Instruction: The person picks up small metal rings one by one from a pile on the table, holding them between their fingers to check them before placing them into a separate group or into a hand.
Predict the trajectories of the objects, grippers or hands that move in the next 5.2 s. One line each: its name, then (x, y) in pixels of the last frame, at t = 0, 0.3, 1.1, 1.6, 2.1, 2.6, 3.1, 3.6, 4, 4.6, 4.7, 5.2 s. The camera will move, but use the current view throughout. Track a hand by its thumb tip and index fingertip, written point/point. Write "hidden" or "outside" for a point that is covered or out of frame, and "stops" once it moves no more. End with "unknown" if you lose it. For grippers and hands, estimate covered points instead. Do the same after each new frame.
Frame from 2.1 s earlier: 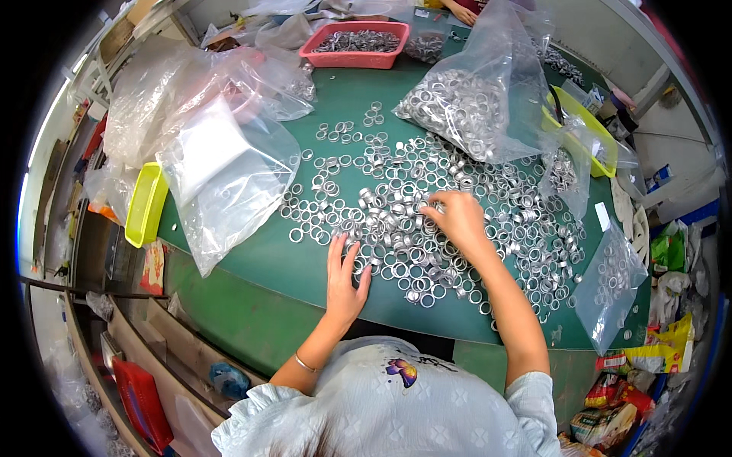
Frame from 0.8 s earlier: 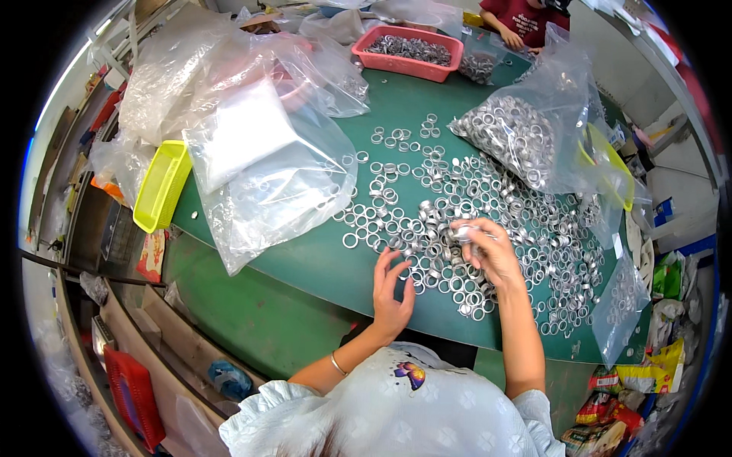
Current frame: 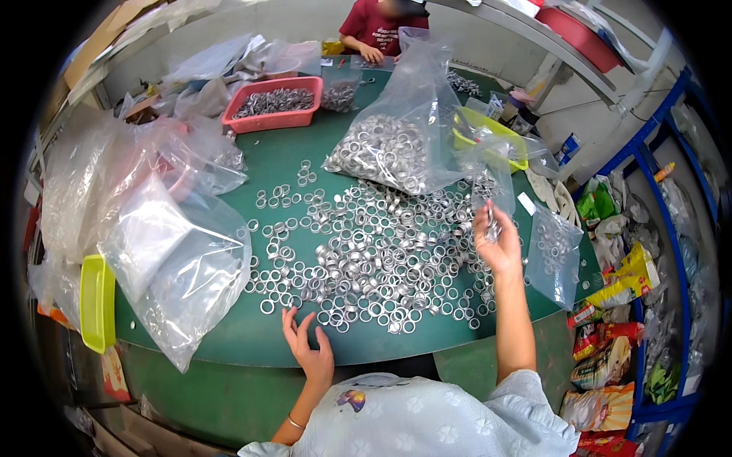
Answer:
handful of small metal rings and pieces: hidden hidden hidden hidden hidden hidden hidden (432, 291) (461, 266) (443, 253) (431, 278) (416, 324)
small silver metal piece: (492, 223) (504, 173) hidden hidden hidden hidden hidden hidden hidden hidden hidden hidden
left hand: (318, 330)/(316, 316) (320, 327)/(318, 313) (319, 328)/(318, 313) (404, 326)/(411, 298) (353, 298)/(354, 282) (332, 280)/(326, 260) (381, 310)/(386, 290) (351, 292)/(349, 284) (388, 302)/(393, 277) (399, 297)/(398, 279) (407, 288)/(414, 280) (425, 306)/(432, 301)
right hand: (495, 208)/(490, 201) (512, 159)/(507, 158) (495, 191)/(493, 179) (408, 300)/(418, 271) (375, 319)/(369, 301) (442, 272)/(446, 268) (442, 300)/(442, 289) (439, 298)/(441, 298) (462, 266)/(459, 265) (440, 261)/(441, 264) (433, 286)/(433, 286) (451, 245)/(454, 231)

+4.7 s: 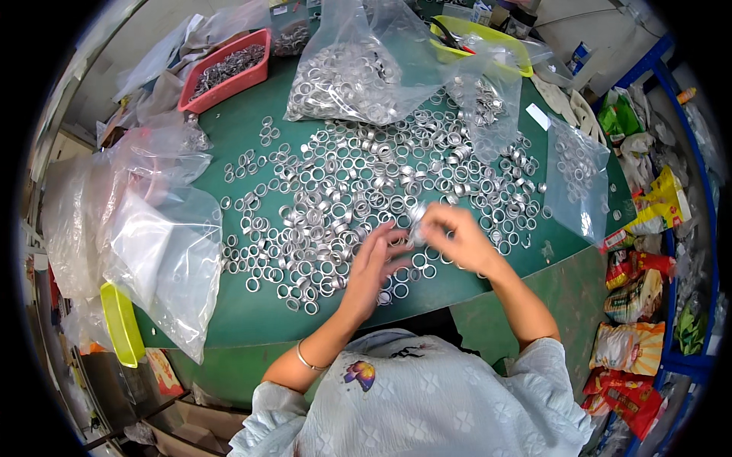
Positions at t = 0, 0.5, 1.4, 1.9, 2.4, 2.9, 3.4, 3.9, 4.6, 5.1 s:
handful of small metal rings and pieces: (416, 225) (410, 279) (427, 270) (445, 263) (438, 261) (426, 269) (432, 276) (443, 276) stops
left hand: (388, 241)/(398, 228) (417, 257)/(428, 248) (428, 249)/(437, 250) (447, 236)/(458, 226) (438, 237)/(449, 249) (427, 249)/(439, 234) (432, 251)/(450, 240) (445, 248)/(466, 240) (444, 245)/(465, 237) (442, 251)/(456, 256)
right hand: (421, 235)/(421, 234) (446, 175)/(447, 158) (521, 144)/(523, 136) (484, 208)/(484, 205) (462, 211)/(481, 182) (444, 266)/(438, 248) (499, 212)/(496, 195) (509, 214)/(510, 205) (509, 202)/(510, 197) (495, 240)/(500, 234)

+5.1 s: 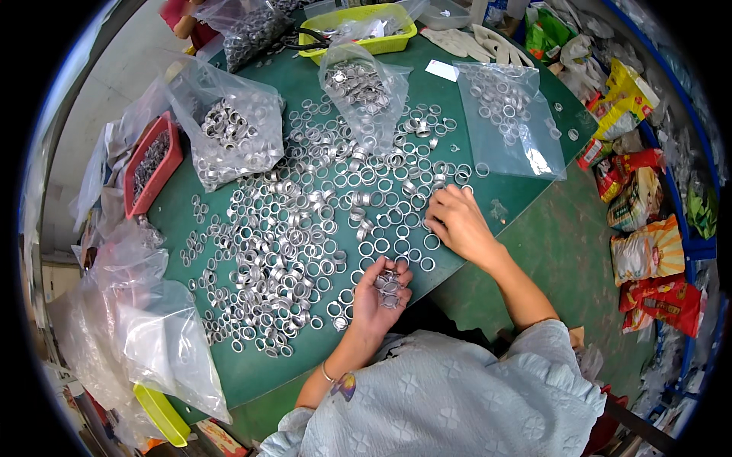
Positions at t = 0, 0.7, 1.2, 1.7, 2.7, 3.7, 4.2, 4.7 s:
handful of small metal rings and pieces: (388, 288) (385, 293) (386, 293) (393, 299) (399, 301) (412, 314) (411, 311) (409, 309)
left hand: (374, 261)/(388, 261) (374, 257)/(382, 280) (383, 264)/(398, 265) (393, 271)/(404, 278) (397, 273)/(414, 279) (418, 288)/(434, 290) (417, 285)/(432, 287) (418, 282)/(433, 284)
right hand: (429, 226)/(431, 218) (424, 181)/(427, 176) (467, 171)/(461, 165) (465, 158)/(464, 156) (447, 186)/(443, 173) (393, 215)/(388, 197) (391, 187)/(383, 176) (382, 222)/(367, 209)

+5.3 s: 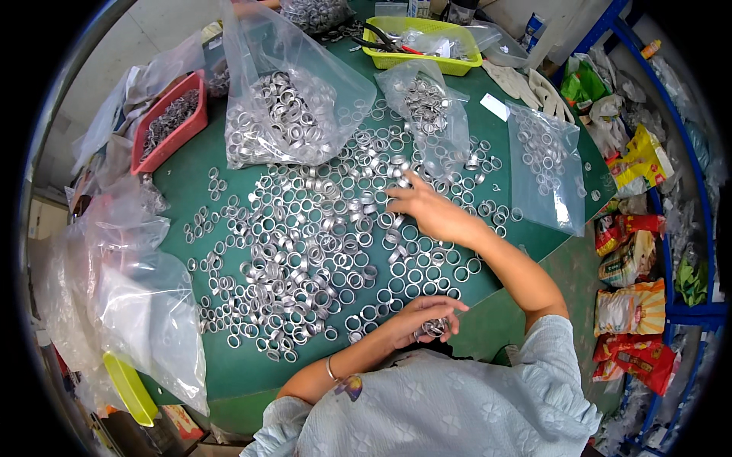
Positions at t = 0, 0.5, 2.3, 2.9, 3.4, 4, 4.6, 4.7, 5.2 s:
large clear plastic bag of metal rings: (288, 101) (288, 101) (288, 101) (288, 101) (288, 101) (288, 101) (288, 101) (288, 101) (270, 109)
handful of small metal rings and pieces: (433, 328) (432, 326) (437, 326) (437, 325) (437, 323) (440, 322) (441, 322) (444, 322) (448, 322)
silver metal ring: hidden hidden (406, 214) (396, 236) (323, 70) hidden hidden hidden hidden
right hand: (423, 208)/(392, 201) (414, 200)/(377, 192) (411, 228)/(392, 208) (403, 244)/(382, 224) (332, 84)/(322, 62) (424, 170)/(414, 162) (361, 200)/(356, 185) (333, 186)/(327, 171) (300, 130)/(298, 127)

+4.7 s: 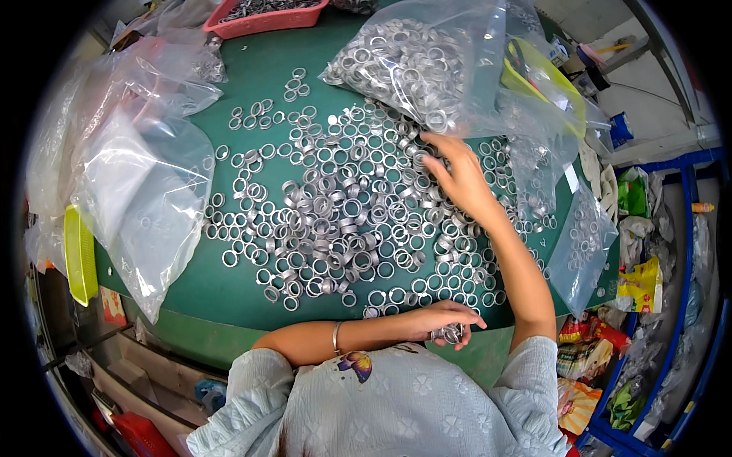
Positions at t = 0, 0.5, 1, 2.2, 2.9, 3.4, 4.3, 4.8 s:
large clear plastic bag of metal rings: (421, 63) (413, 53) (412, 53) (412, 53) (412, 53) (394, 24) (408, 27) (408, 27)
handful of small metal rings and pieces: (451, 334) (454, 335) (454, 334) (457, 334) (453, 332) (449, 335) (447, 334) (447, 313)
left hand: (476, 318)/(482, 328) (478, 320)/(484, 331) (480, 319)/(485, 330) (480, 317)/(486, 327) (479, 317)/(483, 327) (476, 319)/(483, 329) (474, 323)/(481, 328) (463, 292)/(480, 293)
right hand: (428, 160)/(428, 143) (425, 90)/(422, 86) (401, 114)/(397, 105) (384, 140)/(380, 143) (453, 94)/(456, 96) outside/(441, 5) (407, 106)/(420, 111) (446, 120)/(445, 118)

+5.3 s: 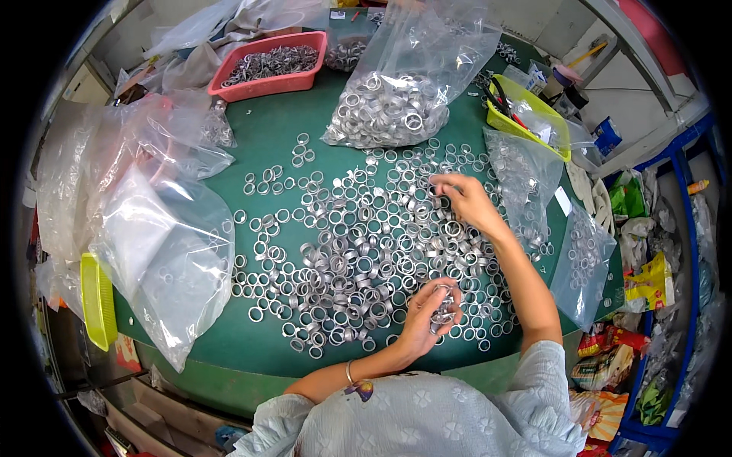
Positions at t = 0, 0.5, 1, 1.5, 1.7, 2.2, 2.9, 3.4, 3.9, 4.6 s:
handful of small metal rings and pieces: (444, 311) (448, 323) (452, 330) stops
silver metal ring: hidden hidden (421, 166) (439, 208) (439, 215) (453, 213) hidden hidden hidden hidden
pair of silver metal rings: hidden hidden hidden hidden hidden hidden (459, 168) (465, 203) (462, 220) (460, 170)
left hand: (438, 288)/(452, 279) (450, 300)/(462, 298) (456, 307)/(468, 307) stops
right hand: (443, 195)/(431, 189) (456, 194)/(436, 193) (420, 168)/(424, 166) (449, 198)/(438, 201) (449, 202)/(433, 205) (469, 193)/(447, 214) (458, 174)/(455, 166) (449, 208)/(459, 200) (446, 232)/(452, 214) (454, 172)/(451, 166)

